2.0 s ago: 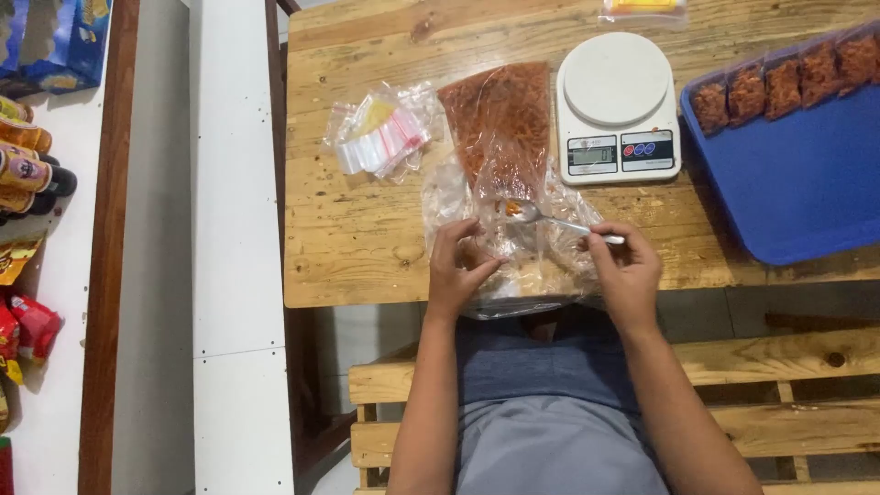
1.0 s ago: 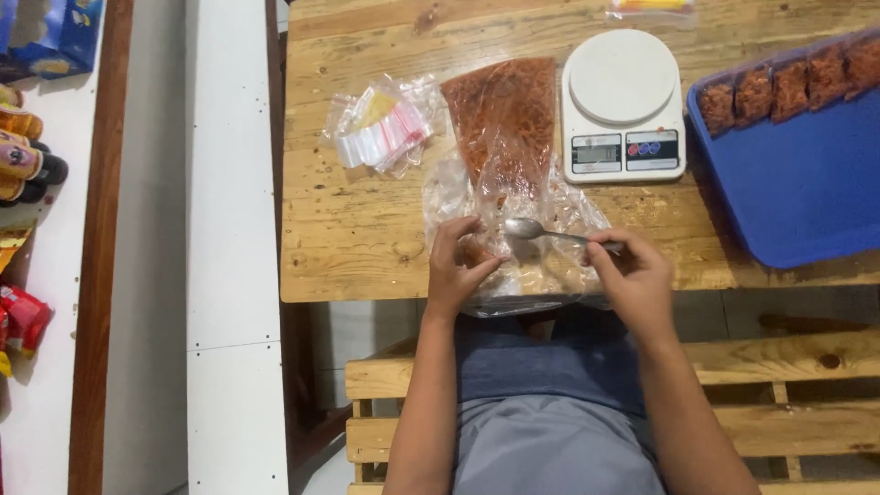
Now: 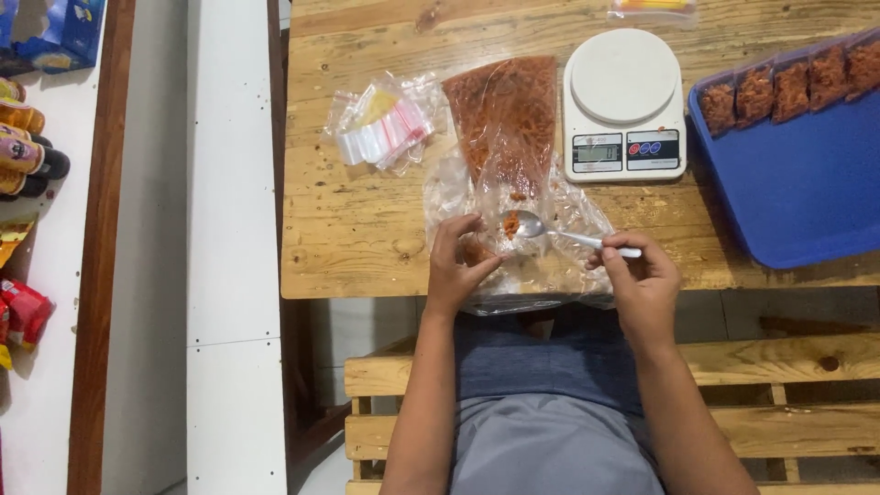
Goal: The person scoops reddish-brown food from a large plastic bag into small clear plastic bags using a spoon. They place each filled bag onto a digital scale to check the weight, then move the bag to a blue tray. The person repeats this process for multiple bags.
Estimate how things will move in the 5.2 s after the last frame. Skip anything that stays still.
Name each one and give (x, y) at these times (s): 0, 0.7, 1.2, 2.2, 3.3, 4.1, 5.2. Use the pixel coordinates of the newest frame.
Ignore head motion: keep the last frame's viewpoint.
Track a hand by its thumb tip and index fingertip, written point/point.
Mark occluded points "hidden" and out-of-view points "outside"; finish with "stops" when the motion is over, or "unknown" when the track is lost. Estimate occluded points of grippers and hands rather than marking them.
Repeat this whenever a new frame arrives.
metal spoon: (569, 237) (561, 240) (549, 213) (532, 252) (544, 213) (570, 237) (542, 221)
right hand: (604, 246)/(604, 241) (584, 254)/(586, 251) (563, 232)/(566, 225) (553, 264)/(548, 257) (559, 231)/(562, 225) (603, 255)/(600, 253) (562, 241)/(564, 233)

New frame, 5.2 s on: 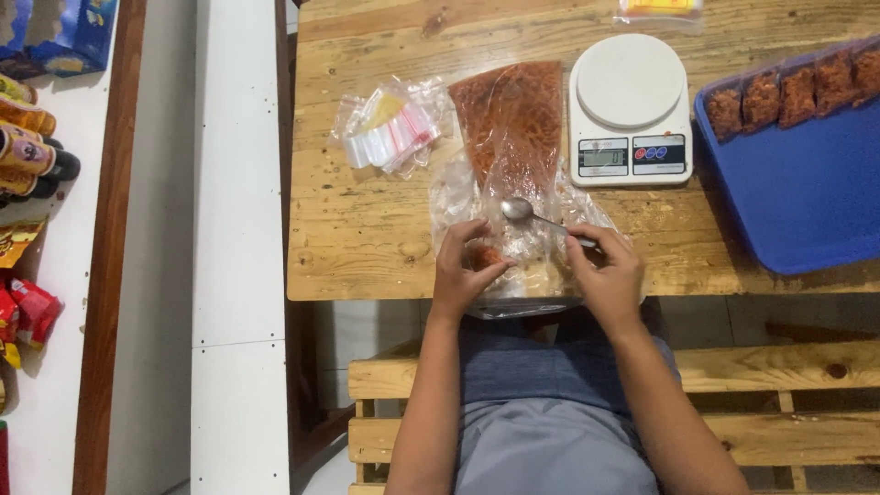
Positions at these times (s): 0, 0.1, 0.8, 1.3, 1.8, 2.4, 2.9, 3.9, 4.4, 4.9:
metal spoon: (549, 224) (539, 217) (578, 240) (535, 257) (541, 256) (533, 262) (560, 239) (558, 227) (559, 251) (532, 253)
right hand: (569, 244)/(571, 236) (549, 235)/(549, 226) (616, 250)/(612, 239) (563, 275)/(555, 267) (577, 282)/(556, 282) (570, 300)/(543, 302) (583, 247)/(576, 233) (596, 242)/(589, 237) (598, 259)/(593, 257) (560, 258)/(551, 252)

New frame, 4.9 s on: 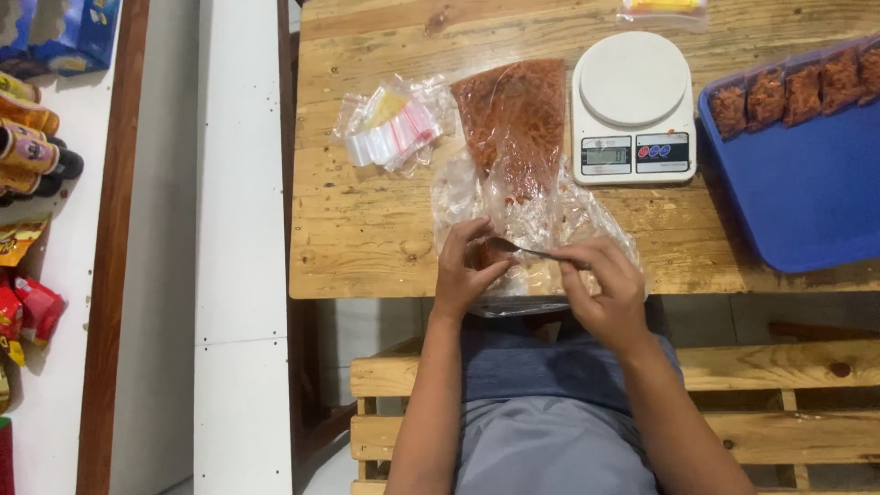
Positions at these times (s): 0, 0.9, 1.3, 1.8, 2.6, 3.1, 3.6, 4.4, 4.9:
metal spoon: (532, 252) (541, 223) (545, 212) (580, 228) (541, 245) (554, 223) (541, 213) (556, 249) (540, 240)
right hand: (560, 257)/(551, 251) (564, 235)/(565, 233) (549, 228)/(552, 223) (619, 237)/(615, 234) (565, 261)/(546, 247) (581, 237)/(578, 230) (551, 235)/(551, 228) (585, 257)/(580, 255) (568, 256)/(556, 251)

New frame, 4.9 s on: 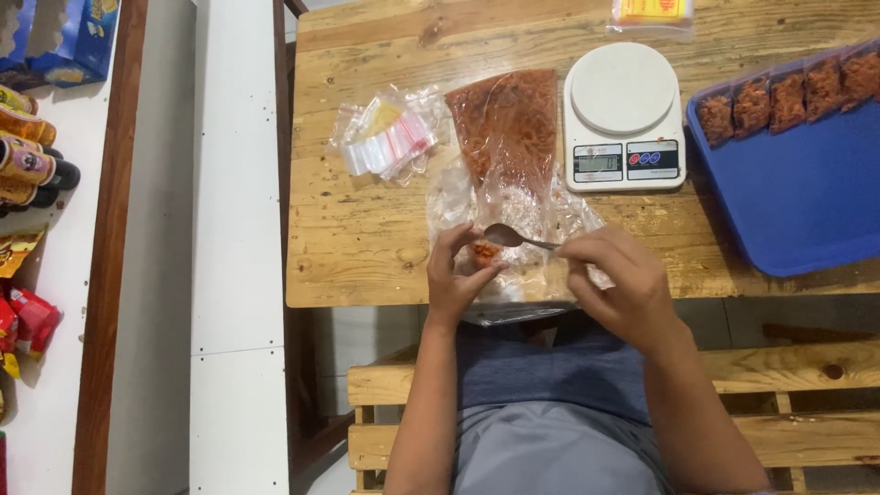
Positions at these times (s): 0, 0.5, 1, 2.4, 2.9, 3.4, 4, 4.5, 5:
metal spoon: (538, 243) (558, 224) (531, 230) (531, 230) (531, 230) (531, 230) (531, 230) (531, 230) (528, 237)
small clear bag of reddish food: (480, 253) (475, 245) (511, 261) (516, 245) (515, 245) (520, 252) (518, 249) (510, 247) (473, 238)
left hand: (508, 265)/(471, 222) (509, 257)/(460, 208) (485, 238)/(489, 194) (516, 257)/(505, 219) (517, 258)/(509, 224) (509, 246)/(501, 227) (540, 263)/(509, 218) (534, 262)/(510, 218) (491, 245)/(468, 214)
right hand: (565, 260)/(553, 255) (578, 242)/(573, 229) (500, 283)/(509, 245) (518, 259)/(522, 234) (517, 260)/(516, 239) (533, 247)/(530, 242) (536, 244)/(535, 238) (536, 263)/(544, 242) (533, 267)/(544, 258)

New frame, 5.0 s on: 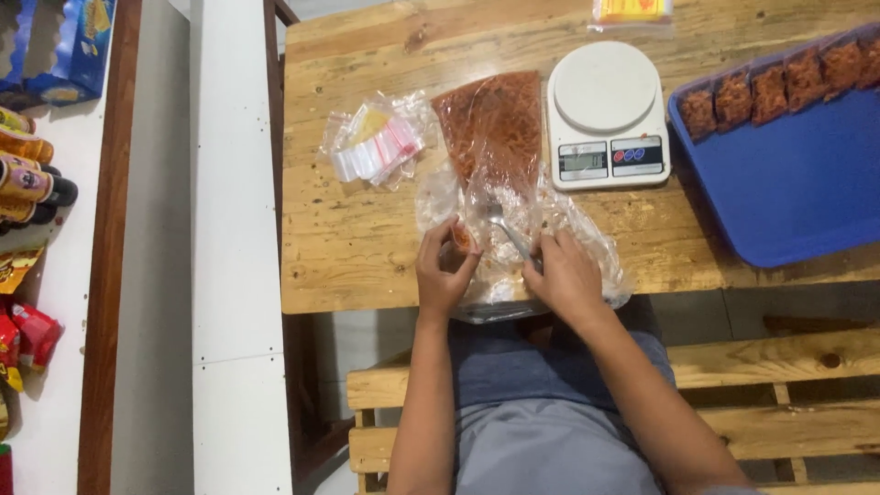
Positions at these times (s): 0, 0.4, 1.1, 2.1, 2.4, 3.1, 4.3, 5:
metal spoon: (513, 237) (513, 237) (508, 233) (510, 229) (531, 216) (540, 234) (550, 233) (514, 216)
right hand: (525, 266)/(536, 257) (528, 263)/(539, 252) (524, 255)/(539, 244) (530, 247)/(530, 237) (543, 231)/(548, 223) (564, 250)/(562, 240) (573, 245)/(574, 228) (510, 224)/(509, 212)

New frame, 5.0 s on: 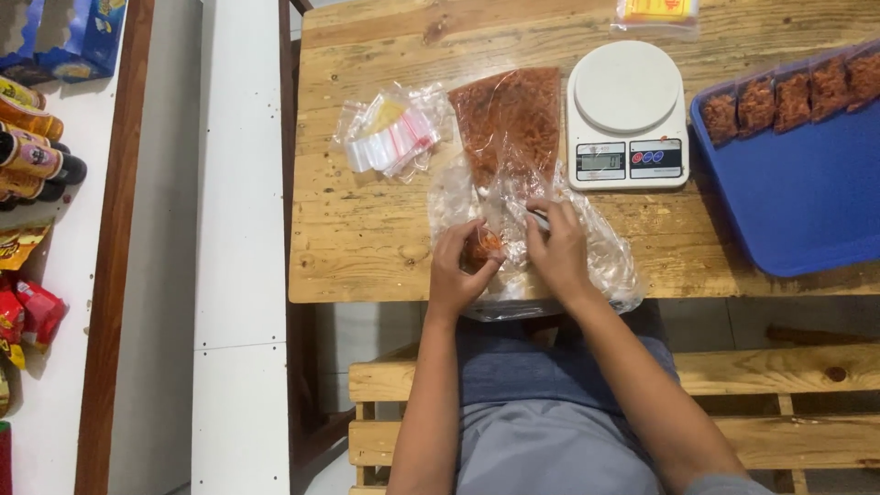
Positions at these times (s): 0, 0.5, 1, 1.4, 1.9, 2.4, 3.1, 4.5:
metal spoon: (531, 213) (553, 236) (539, 253) (540, 252) (562, 240) (526, 228) stops
small clear bag of reddish food: (484, 245) (484, 247) (484, 247) (487, 249) (482, 245) (469, 252) (551, 242) (646, 137)
left hand: (505, 257)/(483, 221) (503, 258)/(483, 224) (507, 261)/(488, 224) (510, 260)/(490, 226) (502, 254)/(480, 224) (508, 263)/(467, 220) (550, 250)/(548, 237) (627, 184)/(635, 130)
right hand: (524, 221)/(524, 209) (574, 252)/(571, 240) (568, 268)/(558, 255) (574, 269)/(563, 263) (586, 259)/(576, 249) (542, 255)/(547, 232) (560, 242)/(562, 234) (653, 147)/(660, 140)

